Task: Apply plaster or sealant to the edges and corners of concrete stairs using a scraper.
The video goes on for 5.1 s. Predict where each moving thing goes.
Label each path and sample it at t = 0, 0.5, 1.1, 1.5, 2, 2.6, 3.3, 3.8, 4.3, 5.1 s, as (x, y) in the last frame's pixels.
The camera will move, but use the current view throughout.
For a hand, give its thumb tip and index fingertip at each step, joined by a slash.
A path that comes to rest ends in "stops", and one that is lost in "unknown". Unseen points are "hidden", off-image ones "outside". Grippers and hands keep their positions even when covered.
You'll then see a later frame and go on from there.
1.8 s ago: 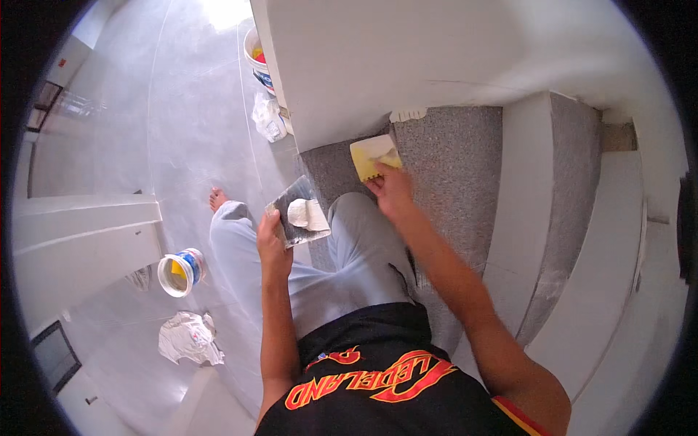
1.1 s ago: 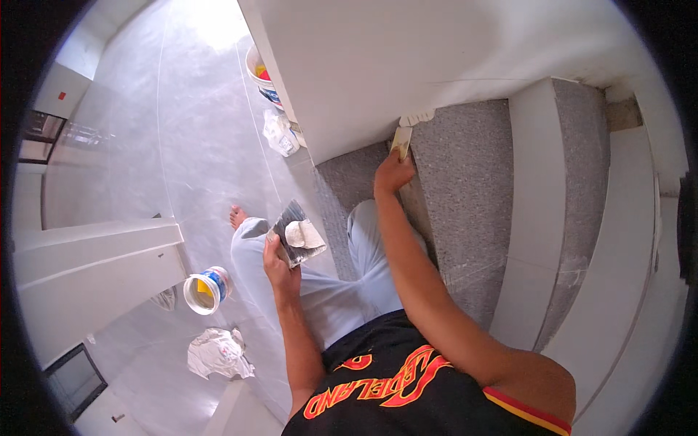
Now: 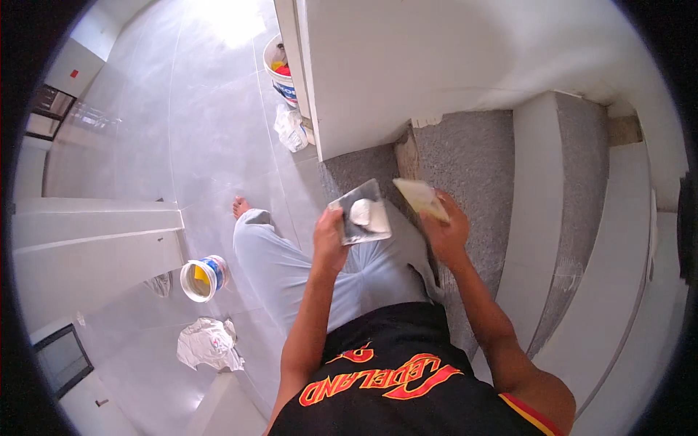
metal plate with plaster: (361, 213) (375, 200) (325, 207) (326, 208) (334, 210) (379, 177) (304, 199) (313, 201) (394, 186) (367, 163)
yellow plastic scraper: (421, 199) (416, 209) (449, 124) (462, 121) (472, 117) (421, 182) (483, 120) (496, 120) (423, 196) (493, 133)
left hand: (337, 206)/(348, 201) (356, 183)/(365, 178) (306, 200)/(313, 192) (307, 203)/(315, 194) (311, 201)/(321, 191) (365, 164)/(375, 161) (289, 192)/(286, 179) (296, 192)/(302, 181) (375, 180)/(387, 176) (349, 148)/(358, 145)
right hand: (426, 205)/(428, 195) (436, 215)/(422, 202) (455, 137)/(452, 127) (471, 131)/(469, 124) (480, 127)/(477, 120) (441, 196)/(423, 184) (488, 136)/(484, 125) (502, 130)/(502, 125) (441, 208)/(435, 187) (499, 153)/(499, 134)

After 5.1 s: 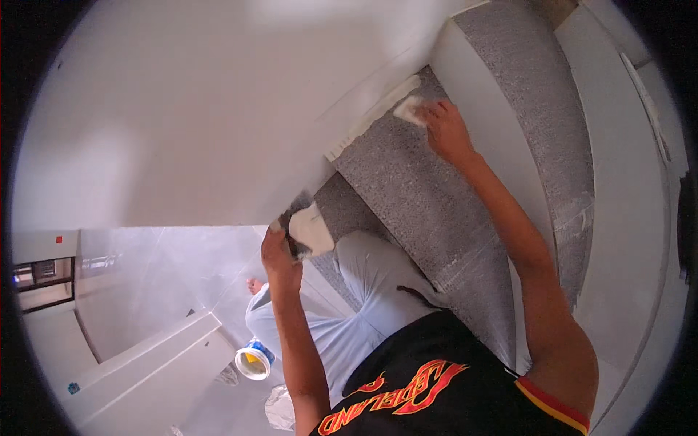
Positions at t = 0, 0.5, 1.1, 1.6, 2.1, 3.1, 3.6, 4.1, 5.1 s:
metal plate with plaster: (304, 227) (286, 268) (296, 254) (279, 299) (286, 287) (274, 304) (254, 291) (277, 295) (294, 304)
yellow plastic scraper: (412, 110) (414, 82) (401, 117) (398, 93) (288, 217) (296, 216) (470, 143) (642, 115) hidden
left hand: (279, 227)/(290, 214) (268, 271)/(274, 258) (277, 256)/(283, 242) (266, 300)/(266, 284) (269, 291)/(271, 278) (261, 309)/(259, 293) (244, 298)/(249, 284) (263, 302)/(266, 291) (270, 310)/(275, 284)
right hand: (432, 125)/(418, 107) (426, 90)/(423, 88) (413, 129)/(409, 115) (404, 98)/(406, 94) (303, 214)/(300, 206) (307, 209)/(308, 201) (429, 141)/(421, 123) (643, 100)/(646, 103) (448, 103)/(453, 84)

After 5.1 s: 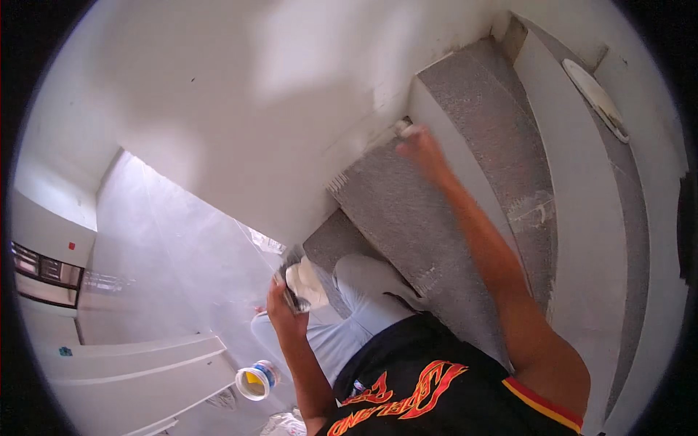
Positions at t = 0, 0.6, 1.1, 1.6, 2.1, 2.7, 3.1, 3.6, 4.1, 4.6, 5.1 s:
metal plate with plaster: (300, 280) (270, 325) (274, 318) (273, 324) (276, 323) (303, 271) (308, 274) (293, 292) (293, 293) (296, 292) (302, 287)
left hand: (281, 282)/(287, 264) (257, 326)/(260, 317) (259, 318)/(263, 310) (257, 324)/(260, 316) (261, 321)/(263, 309) (282, 272)/(290, 259) (286, 274)/(292, 263) (278, 291)/(280, 277) (277, 291)/(281, 279) (280, 291)/(282, 276) (288, 284)/(293, 275)
right hand: (409, 138)/(413, 126) (394, 141)/(407, 128) (391, 141)/(400, 130) (351, 182)/(359, 163) (319, 230)/(317, 206) (356, 268)/(327, 243) (348, 258)/(328, 235) (352, 178)/(360, 166) (328, 203)/(340, 182) (325, 207)/(333, 185) (332, 284)/(308, 251)

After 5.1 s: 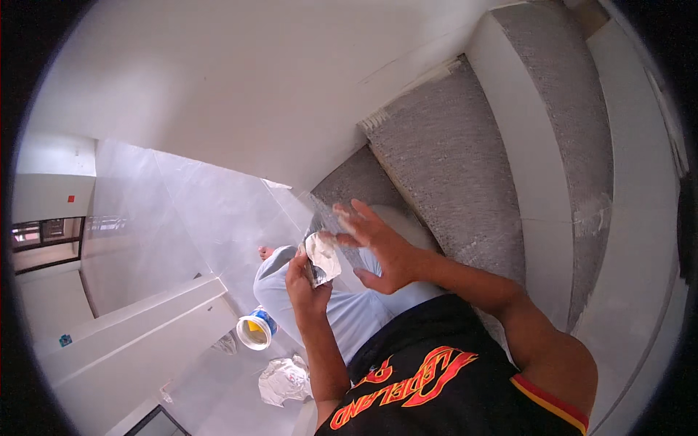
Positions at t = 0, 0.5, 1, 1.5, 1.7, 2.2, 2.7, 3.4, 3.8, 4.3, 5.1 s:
metal plate with plaster: (320, 254) (327, 241) (338, 233) (303, 249) (302, 251) (303, 254) (302, 253) (330, 235) (340, 238) (340, 242) (306, 238)
left hand: (303, 250)/(309, 238) (301, 243)/(310, 229) (310, 233)/(323, 217) (285, 249)/(292, 236) (283, 251)/(290, 239) (284, 255)/(292, 238) (285, 253)/(292, 238) (304, 229)/(317, 215) (313, 227)/(329, 210) (312, 232)/(326, 214) (286, 235)/(294, 222)
right hand: (361, 263)/(334, 220) (406, 195)/(390, 176) (402, 227)/(389, 218) (403, 107)/(412, 93) (375, 123)/(390, 100) (387, 113)/(402, 94) (340, 197)/(335, 164) (405, 239)/(381, 226) (412, 240)/(389, 239) (408, 240)/(400, 238) (420, 140)/(422, 131)

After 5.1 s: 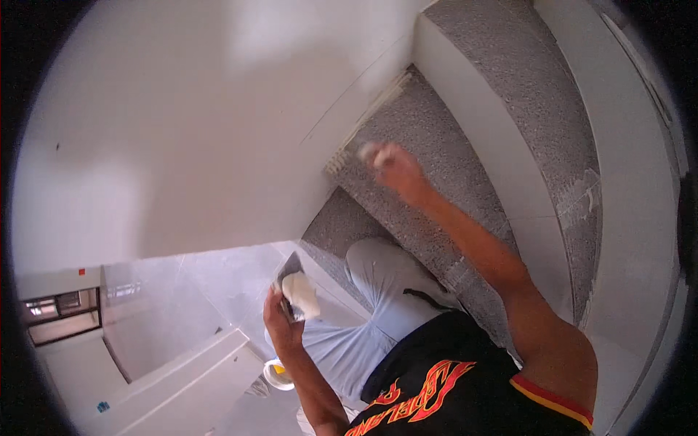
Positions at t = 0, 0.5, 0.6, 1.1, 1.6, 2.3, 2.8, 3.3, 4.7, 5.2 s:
metal plate with plaster: (296, 289) (290, 303) (291, 303) (293, 304) (295, 302) (315, 275) (328, 282) (325, 281) (282, 297) (289, 297)
left hand: (277, 290)/(282, 276) (276, 302)/(277, 282) (277, 302)/(280, 283) (277, 301)/(283, 284) (279, 301)/(283, 283) (283, 275)/(298, 255) (295, 278)/(308, 258) (292, 279)/(304, 259) (263, 296)/(268, 282) (270, 298)/(275, 279)
right hand: (379, 174)/(378, 165) (400, 81)/(411, 68) (400, 81)/(412, 70) (396, 85)/(409, 72) (400, 90)/(410, 77) (382, 278)/(341, 263) (378, 276)/(337, 247) (382, 252)/(348, 247) (390, 85)/(403, 72) (407, 78)/(418, 68)

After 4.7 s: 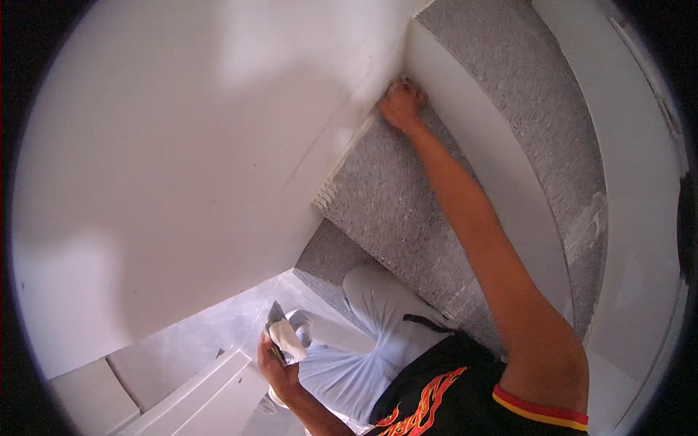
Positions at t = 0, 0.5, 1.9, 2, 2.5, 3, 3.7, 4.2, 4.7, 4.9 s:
metal plate with plaster: (285, 335) (292, 335) (331, 331) (333, 333) (316, 343) (305, 340) (312, 354) (339, 308) (312, 297) (303, 316)
gray metal scraper: hidden hidden hidden hidden hidden hidden hidden (488, 114) (388, 238) (408, 120)
left hand: (266, 336)/(269, 321) (274, 338)/(276, 317) (303, 336)/(311, 316) (307, 335)/(315, 315) (287, 348)/(292, 323) (281, 347)/(288, 330) (289, 359)/(291, 344) (302, 312)/(310, 293) (290, 308)/(298, 300) (284, 320)/(286, 306)
right hand: (384, 97)/(397, 81) (403, 89)/(415, 76) (392, 360)/(355, 343) (392, 362)/(354, 344) (442, 248)/(471, 174) unknown

